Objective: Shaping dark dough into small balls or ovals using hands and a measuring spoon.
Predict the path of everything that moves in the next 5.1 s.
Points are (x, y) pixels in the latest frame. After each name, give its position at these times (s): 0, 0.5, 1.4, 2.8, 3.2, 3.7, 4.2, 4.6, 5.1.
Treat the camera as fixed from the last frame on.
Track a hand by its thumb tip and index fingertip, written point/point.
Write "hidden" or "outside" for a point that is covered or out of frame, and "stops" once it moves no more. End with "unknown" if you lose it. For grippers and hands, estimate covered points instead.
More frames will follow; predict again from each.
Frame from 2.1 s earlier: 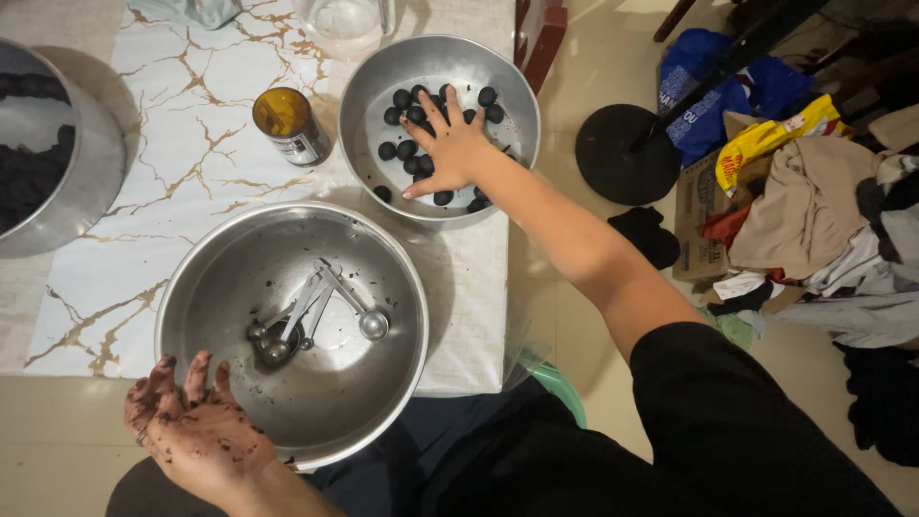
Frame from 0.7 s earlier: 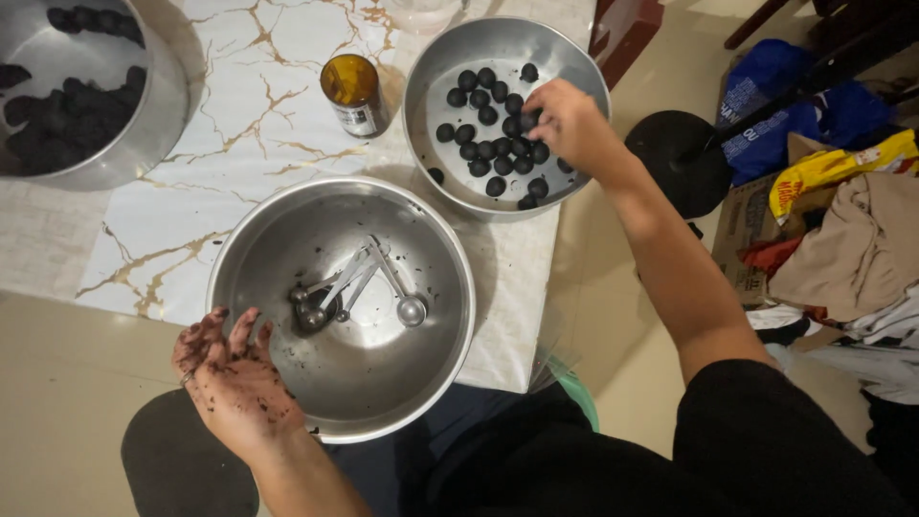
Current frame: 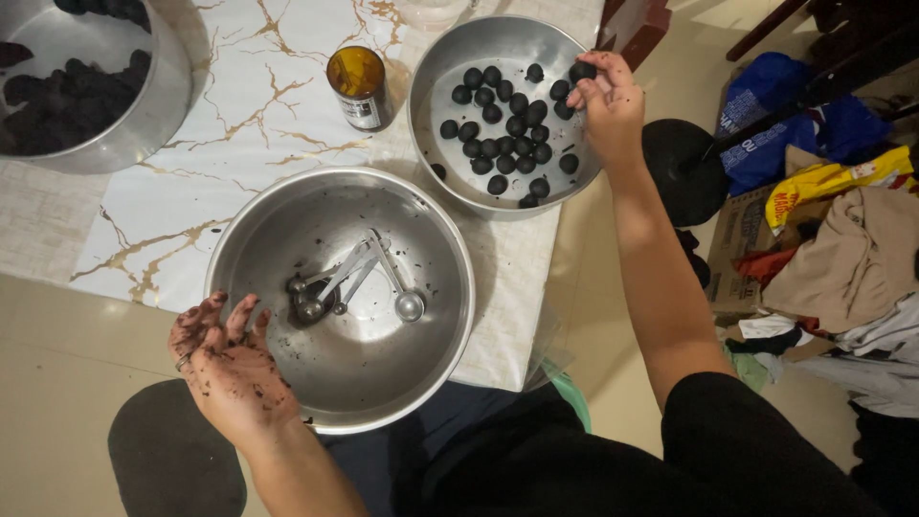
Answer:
dark dough ball: (582, 72) (567, 79) (574, 79) (580, 84) (581, 83) (580, 82) (581, 75) (534, 112) (460, 168)
right hand: (582, 82)/(584, 59) (560, 92)/(573, 64) (567, 86)/(562, 71) (570, 82)/(562, 76) (571, 78)/(563, 79) (568, 78)/(560, 76) (560, 75)/(570, 46) (584, 58)/(578, 71) (543, 24)/(544, 81)

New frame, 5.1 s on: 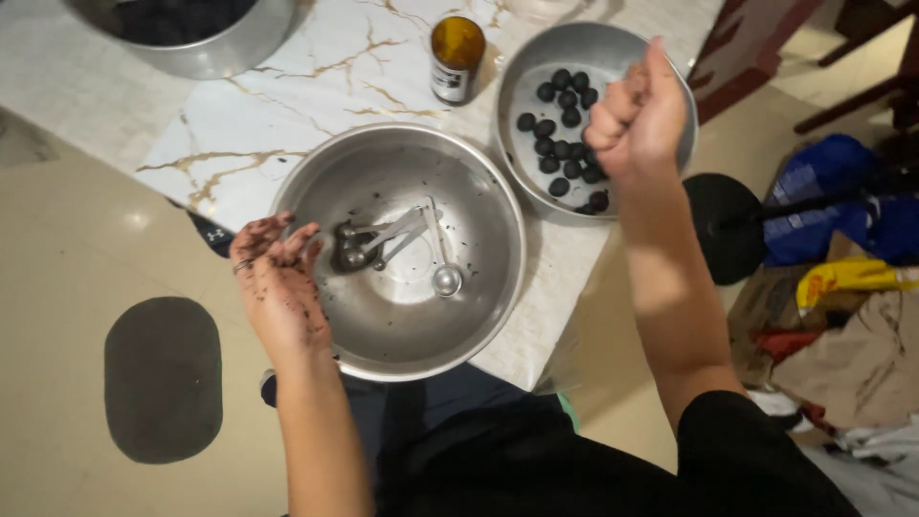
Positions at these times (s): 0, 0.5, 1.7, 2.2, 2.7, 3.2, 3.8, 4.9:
dark dough ball: (552, 155) (454, 195) hidden (486, 183) (500, 196) (465, 227) hidden (394, 284)
left hand: (270, 248)/(258, 225) (288, 241)/(279, 216) (320, 252)/(310, 226) (314, 258)/(305, 232) (327, 261)/(322, 232) (331, 262)/(328, 235) (342, 265)/(328, 236) (374, 266)/(390, 253)
right hand: (667, 42)/(649, 97) (458, 131)/(397, 152) (508, 151)/(500, 212) (519, 175)/(450, 168) (502, 160)/(491, 196) (475, 187)/(460, 225) (488, 169)/(498, 231) (384, 283)/(388, 197)

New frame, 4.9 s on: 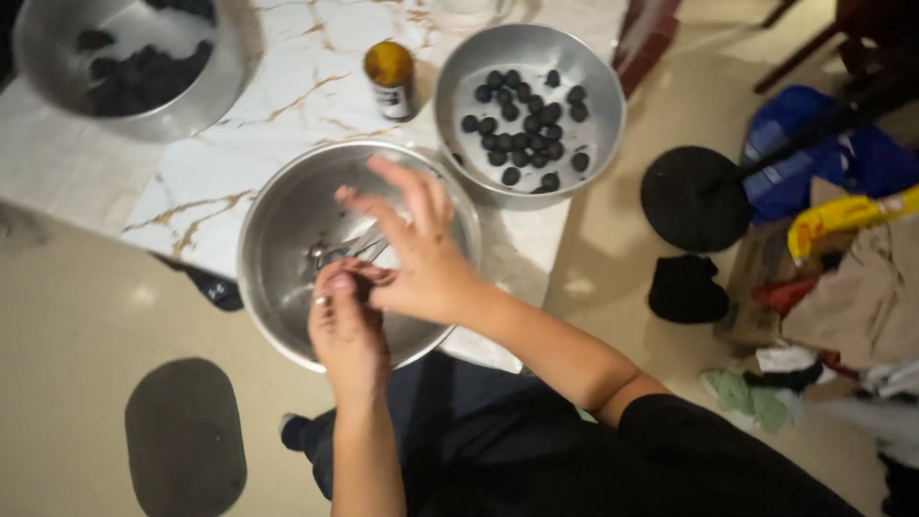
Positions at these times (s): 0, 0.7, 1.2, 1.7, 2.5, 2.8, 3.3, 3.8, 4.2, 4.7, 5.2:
dark dough ball: (360, 289) (348, 257) (339, 233) (383, 245) (386, 307) (378, 282) (364, 238) (382, 237) (384, 240) (374, 257) (363, 251)
left hand: (341, 276)/(355, 262) (260, 261)/(307, 309) (325, 247)/(342, 205) (391, 252)/(392, 233) (330, 262)/(359, 271) (309, 260)/(340, 314) (346, 251)/(353, 215) (264, 272)/(331, 211) (264, 272)/(308, 212) (362, 263)/(374, 236) (355, 270)/(364, 238)
right hand: (352, 290)/(336, 206) (366, 321)/(354, 232) (418, 213)/(397, 205) (405, 215)/(355, 215) (498, 196)/(447, 157) (512, 192)/(456, 170) (418, 221)/(396, 208) (388, 241)/(378, 213) (387, 254)/(379, 234) (369, 261)/(370, 224) (372, 266)/(355, 233)

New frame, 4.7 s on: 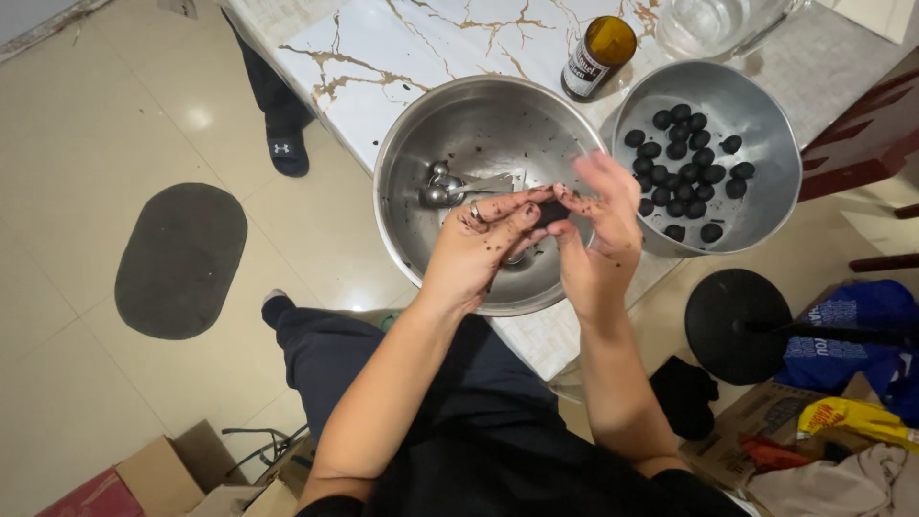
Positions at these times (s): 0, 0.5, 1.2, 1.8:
dark dough ball: (547, 213) (536, 200) (521, 204) (602, 188)
left hand: (529, 210)/(548, 192) (516, 212)/(533, 187) (510, 208)/(518, 202) (481, 200)/(505, 173)
right hand: (549, 214)/(574, 183) (539, 218)/(550, 181) (523, 217)/(524, 193) (660, 173)/(608, 154)

